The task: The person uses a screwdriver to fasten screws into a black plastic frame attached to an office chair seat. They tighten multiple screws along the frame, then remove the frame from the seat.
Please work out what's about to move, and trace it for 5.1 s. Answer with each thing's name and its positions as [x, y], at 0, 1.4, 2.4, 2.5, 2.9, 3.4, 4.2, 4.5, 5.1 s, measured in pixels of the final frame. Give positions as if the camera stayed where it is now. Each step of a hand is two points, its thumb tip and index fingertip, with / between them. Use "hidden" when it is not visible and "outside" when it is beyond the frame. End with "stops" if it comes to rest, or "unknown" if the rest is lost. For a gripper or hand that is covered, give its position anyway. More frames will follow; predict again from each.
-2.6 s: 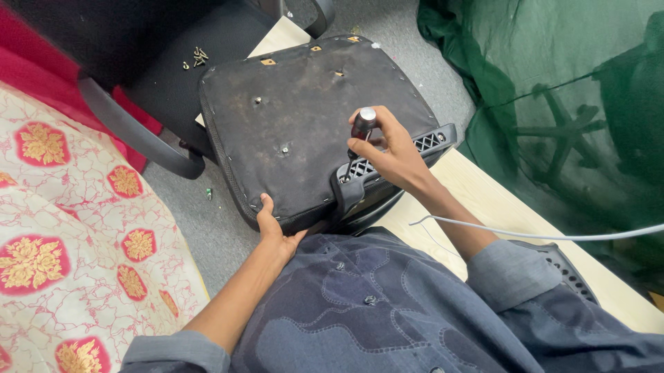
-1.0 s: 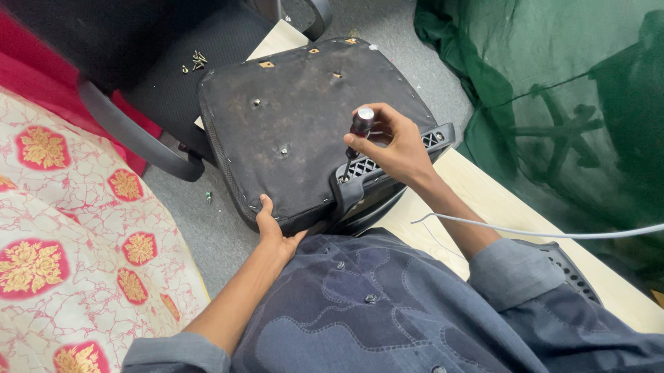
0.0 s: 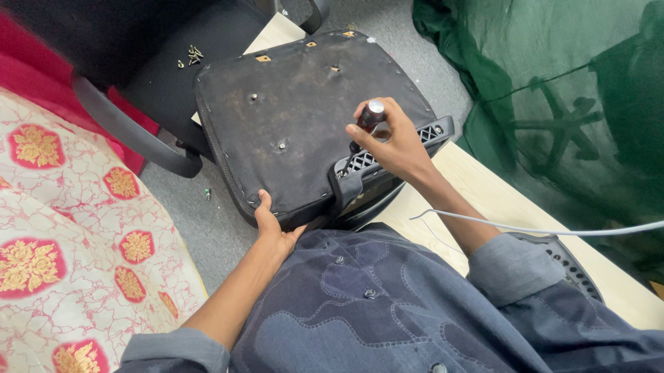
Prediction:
right hand: [351, 130]/[358, 117] [358, 130]/[354, 117] [347, 134]/[348, 113] [351, 134]/[346, 110] [348, 134]/[355, 121] [356, 141]/[354, 116] [349, 130]/[353, 121] [357, 134]/[349, 117] [374, 105]/[357, 118]

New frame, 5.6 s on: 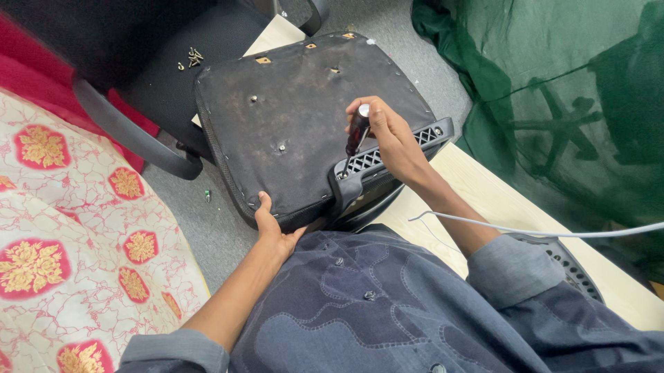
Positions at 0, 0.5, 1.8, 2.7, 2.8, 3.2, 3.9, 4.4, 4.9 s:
red and black screwdriver: [356, 135] [356, 135] [354, 138] [354, 130] [355, 131] [351, 132] [344, 133] [342, 137] [336, 136]
right hand: [376, 103]/[349, 114] [361, 113]/[353, 113] [354, 126]/[359, 108] [366, 118]/[356, 97] [368, 118]/[358, 98] [356, 122]/[349, 103] [348, 127]/[339, 103] [343, 132]/[337, 109] [333, 140]/[331, 114]

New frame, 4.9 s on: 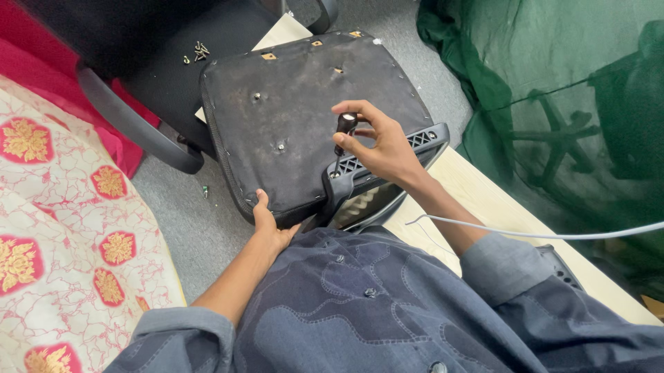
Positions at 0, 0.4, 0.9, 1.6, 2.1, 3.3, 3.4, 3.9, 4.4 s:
red and black screwdriver: [341, 137] [338, 132] [353, 131] [354, 133] [338, 134] [338, 134] [339, 133] [346, 131] [349, 127]
right hand: [338, 140]/[337, 114] [334, 124]/[324, 102] [363, 123]/[352, 109] [360, 88]/[357, 119] [344, 99]/[325, 123] [350, 102]/[333, 120] [352, 96]/[328, 127] [336, 119]/[342, 115] [338, 128]/[339, 111]

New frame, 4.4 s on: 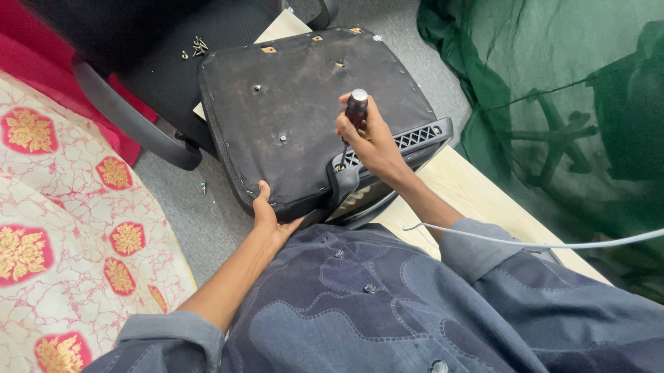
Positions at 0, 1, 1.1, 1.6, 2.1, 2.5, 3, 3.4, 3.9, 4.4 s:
red and black screwdriver: [353, 121] [353, 123] [351, 123] [350, 123] [354, 121] [376, 113] [358, 144] [349, 150] stops
right hand: [341, 122]/[343, 105] [339, 126]/[345, 108] [339, 132]/[342, 111] [351, 122]/[346, 109] [348, 122]/[349, 99] [392, 98]/[390, 76] [339, 160]/[355, 148] [340, 164]/[351, 150] stops

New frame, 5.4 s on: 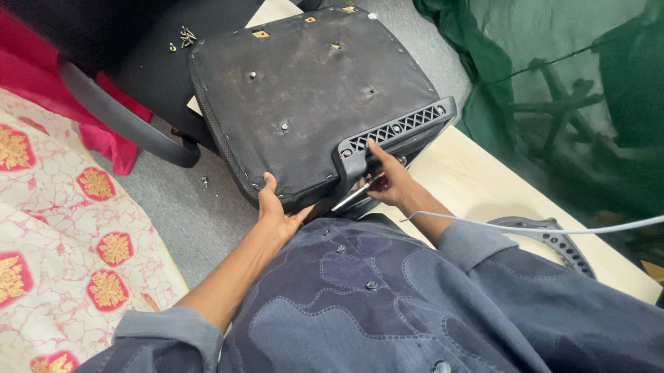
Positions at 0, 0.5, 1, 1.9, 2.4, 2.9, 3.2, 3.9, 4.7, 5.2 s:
red and black screwdriver: [373, 181] [370, 187] [369, 187] [362, 193] stops
black plastic armrest frame: [390, 135] [399, 131] [401, 129] stops
left hand: [266, 171]/[296, 186] [272, 170]/[299, 191] [318, 185]/[316, 203] [348, 162]/[347, 154] [351, 154]/[354, 150] [336, 154]/[344, 159] [334, 156]/[342, 156] [339, 155]/[340, 153] [340, 173]/[343, 153] [347, 160]/[344, 156]

